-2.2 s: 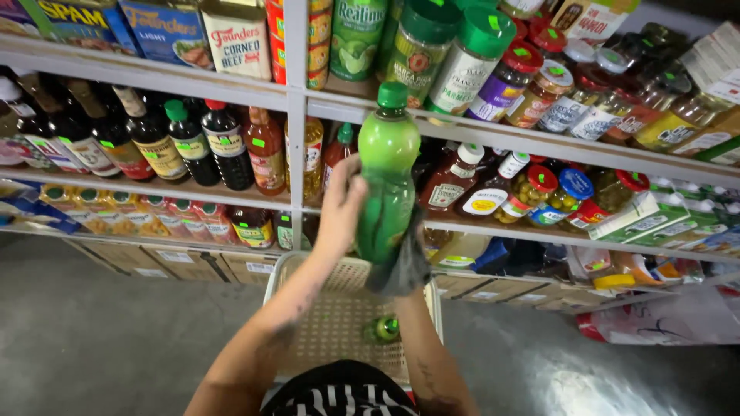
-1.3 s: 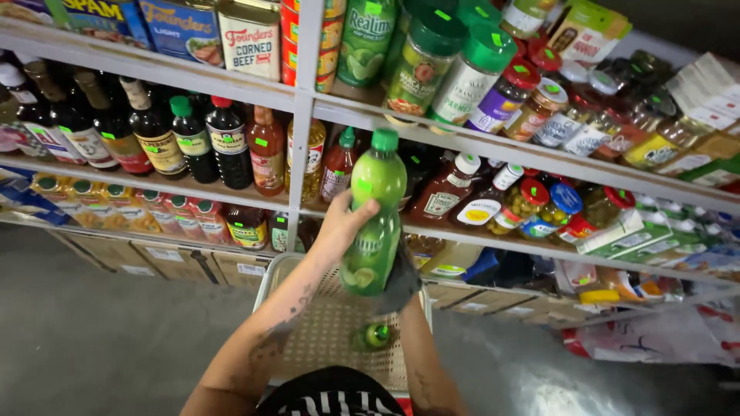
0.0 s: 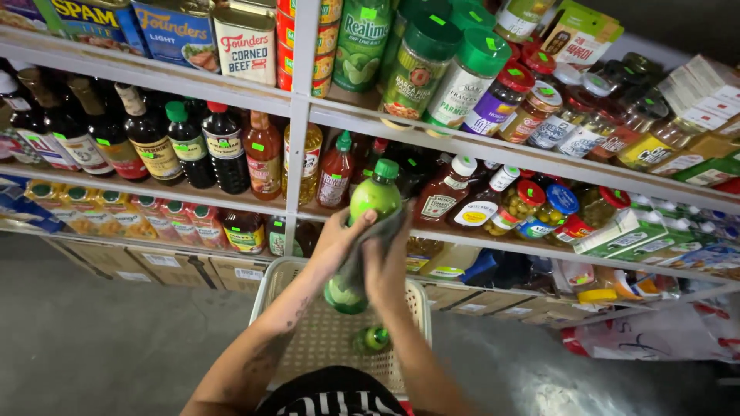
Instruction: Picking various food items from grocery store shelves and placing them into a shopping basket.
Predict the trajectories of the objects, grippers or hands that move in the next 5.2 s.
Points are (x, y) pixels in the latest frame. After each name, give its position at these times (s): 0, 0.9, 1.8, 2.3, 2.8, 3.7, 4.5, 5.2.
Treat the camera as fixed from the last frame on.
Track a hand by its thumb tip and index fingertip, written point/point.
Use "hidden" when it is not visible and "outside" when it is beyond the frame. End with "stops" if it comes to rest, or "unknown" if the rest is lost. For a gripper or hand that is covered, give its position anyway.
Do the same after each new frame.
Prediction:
green ReaLime juice bottle: (364, 235) (356, 218) (354, 233) (347, 208) (369, 203) (361, 189) (367, 205) (358, 194)
dark gray cleaning cloth: (376, 240) (390, 244) (379, 249) (379, 265) (401, 230) (363, 243) (400, 241) (396, 224)
left hand: (372, 215)/(373, 211) (343, 200)/(355, 196) (333, 208)/(365, 205) (330, 180)/(344, 179) (353, 206)/(362, 185) (336, 185)/(357, 185) (361, 222)/(356, 180) (353, 208)/(348, 172)
right hand: (372, 237)/(411, 203) (379, 219)/(382, 197) (371, 233)/(384, 211) (337, 268)/(355, 221) (405, 214)/(392, 205) (347, 258)/(393, 213) (397, 194)/(374, 187) (399, 202)/(391, 179)

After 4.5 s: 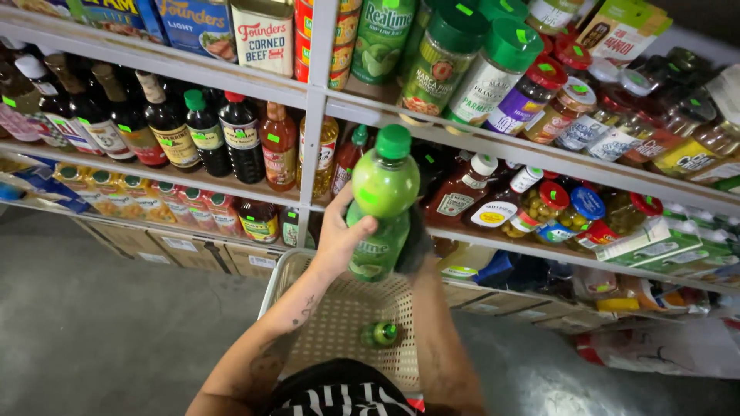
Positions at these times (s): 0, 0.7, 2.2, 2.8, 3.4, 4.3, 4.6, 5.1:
green ReaLime juice bottle: (382, 206) (372, 194) (367, 156) (422, 42) (395, 48) (394, 23) (389, 19) (387, 17)
dark gray cleaning cloth: (414, 243) (410, 226) (368, 276) (381, 160) (365, 148) (366, 146) (361, 150) (355, 156)
left hand: (374, 223)/(371, 180) (367, 208)/(363, 171) (374, 219)/(344, 144) (387, 106)/(359, 22) (365, 101)/(341, 41) (375, 100)/(342, 52) (359, 107)/(341, 82) (357, 101)/(339, 100)
right hand: (413, 195)/(389, 187) (414, 203)/(407, 179) (353, 242)/(381, 187) (384, 110)/(441, 71) (370, 108)/(423, 74) (374, 115)/(404, 94) (374, 115)/(390, 102) (368, 117)/(384, 95)

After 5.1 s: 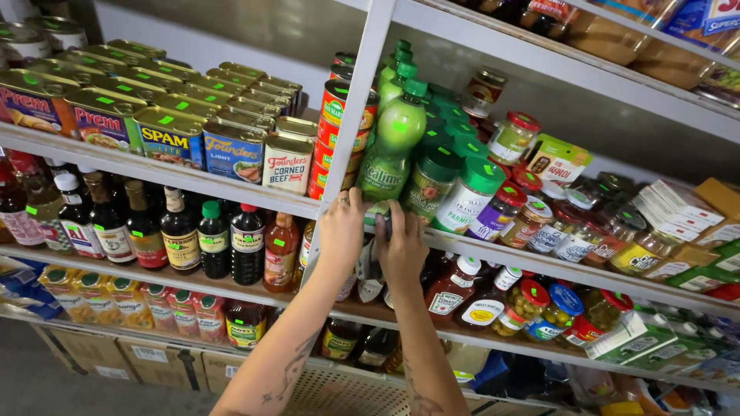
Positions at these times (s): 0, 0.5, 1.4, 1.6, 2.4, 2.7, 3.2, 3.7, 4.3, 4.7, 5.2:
green ReaLime juice bottle: (393, 146) (395, 142) (398, 139) (398, 135) (396, 138) (397, 129) (396, 123) stops
dark gray cleaning cloth: (369, 248) (370, 260) (373, 276) (374, 276) (374, 278) (375, 270) (374, 268) stops
left hand: (368, 203)/(353, 202) (370, 201)/(358, 201) (374, 216)/(370, 185) (390, 206)/(373, 187) (404, 210)/(376, 199) (406, 203)/(377, 211) (404, 196)/(374, 209) (404, 193)/(371, 195) (405, 186)/(374, 192) (398, 184)/(376, 187) (401, 188)/(379, 199)
right hand: (379, 217)/(393, 200) (382, 216)/(391, 198) (392, 228)/(390, 201) (383, 226)/(388, 204) (371, 220)/(378, 192) (371, 218)/(382, 193) (375, 222)/(382, 220) (379, 220)/(388, 212) (377, 225)/(387, 213) (374, 221)/(385, 211) (377, 212)/(388, 202)

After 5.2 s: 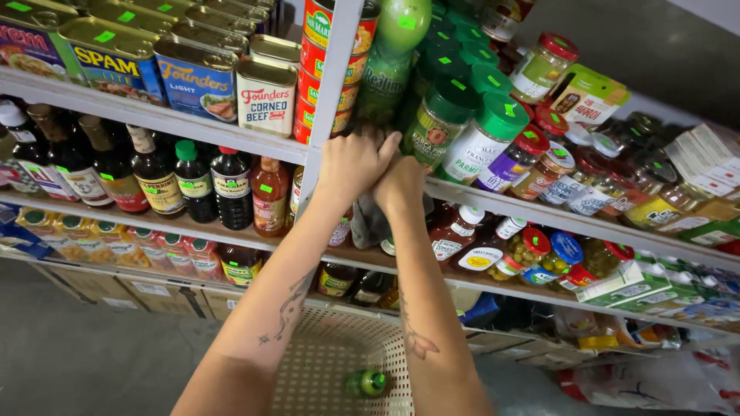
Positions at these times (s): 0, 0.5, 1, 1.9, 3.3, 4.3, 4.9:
green ReaLime juice bottle: (394, 46) (410, 107) stops
green ReaLime juice bottle: (365, 384) (365, 384) (365, 384) (367, 368) (357, 274) (344, 268) (391, 264)
dark gray cleaning cloth: (370, 220) (370, 227) (382, 281) (404, 385) (417, 334) (395, 336) (460, 292)
left hand: (398, 135)/(372, 148) (404, 141)/(374, 157) (403, 315)/(391, 266) (374, 384)/(376, 340) (333, 268)/(372, 261) (316, 268)/(357, 253) (388, 274)/(400, 252)
right hand: (371, 162)/(383, 149) (373, 156)/(382, 145) (375, 290)/(375, 276) (391, 356)/(399, 341) (400, 307)/(371, 276) (391, 326)/(376, 284) (425, 293)/(424, 242)

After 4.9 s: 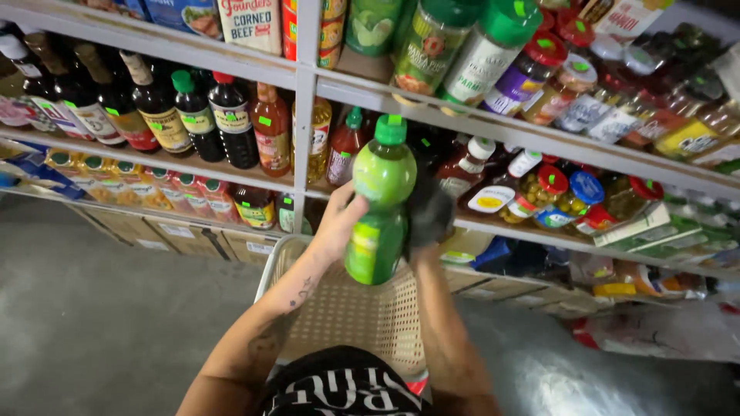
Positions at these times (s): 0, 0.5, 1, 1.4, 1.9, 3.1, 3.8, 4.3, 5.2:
green ReaLime juice bottle: (380, 202) (388, 178) (369, 177) (383, 190) (391, 217) (373, 213) (357, 187) (357, 183) (353, 187)
dark gray cleaning cloth: (429, 214) (383, 247) (406, 252) (362, 220) (448, 189) (399, 217) (395, 204) (364, 240) (402, 252)
left hand: (363, 197)/(378, 182) (386, 194)/(383, 169) (352, 171)/(375, 170) (371, 186)/(386, 183) (396, 230)/(386, 194) (393, 225)/(378, 185) (343, 196)/(363, 167) (353, 192)/(362, 176) (324, 177)/(352, 156)
right hand: (393, 212)/(400, 171) (400, 240)/(422, 199) (407, 229)/(394, 227) (390, 217)/(422, 179) (441, 195)/(437, 167) (426, 228)/(413, 192) (403, 197)/(387, 175) (380, 232)/(399, 195) (397, 208)/(393, 181)

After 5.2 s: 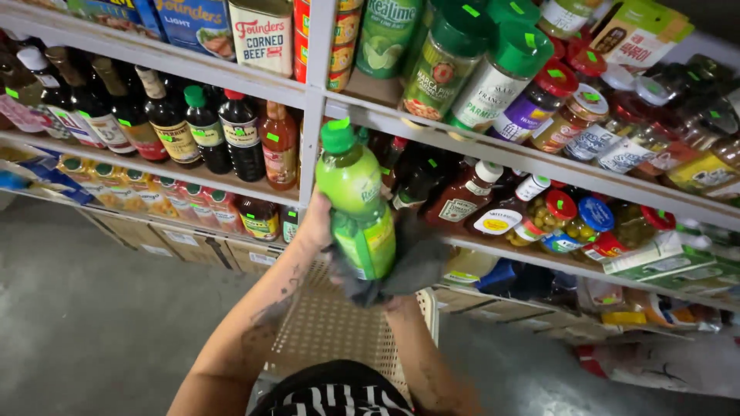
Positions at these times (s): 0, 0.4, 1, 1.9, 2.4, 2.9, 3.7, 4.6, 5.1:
green ReaLime juice bottle: (356, 202) (358, 195) (381, 186) (349, 180) (427, 136) (402, 54) (395, 32) (392, 23) (396, 18)
dark gray cleaning cloth: (405, 268) (359, 259) (418, 269) (379, 277) (358, 245) (361, 162) (363, 170) (364, 187) (364, 183)
left hand: (328, 189)/(357, 167) (373, 204)/(367, 182) (398, 220)/(362, 164) (354, 187)/(342, 159) (415, 196)/(382, 93) (371, 115)/(335, 29) (358, 107)/(339, 70) (365, 100)/(343, 104) (356, 97)/(348, 99)
right hand: (401, 223)/(398, 193) (419, 222)/(407, 196) (415, 210)/(394, 196) (406, 248)/(399, 223) (358, 204)/(425, 160) (376, 106)/(440, 69) (368, 112)/(405, 91) (377, 107)/(391, 115) (389, 105)/(393, 108)

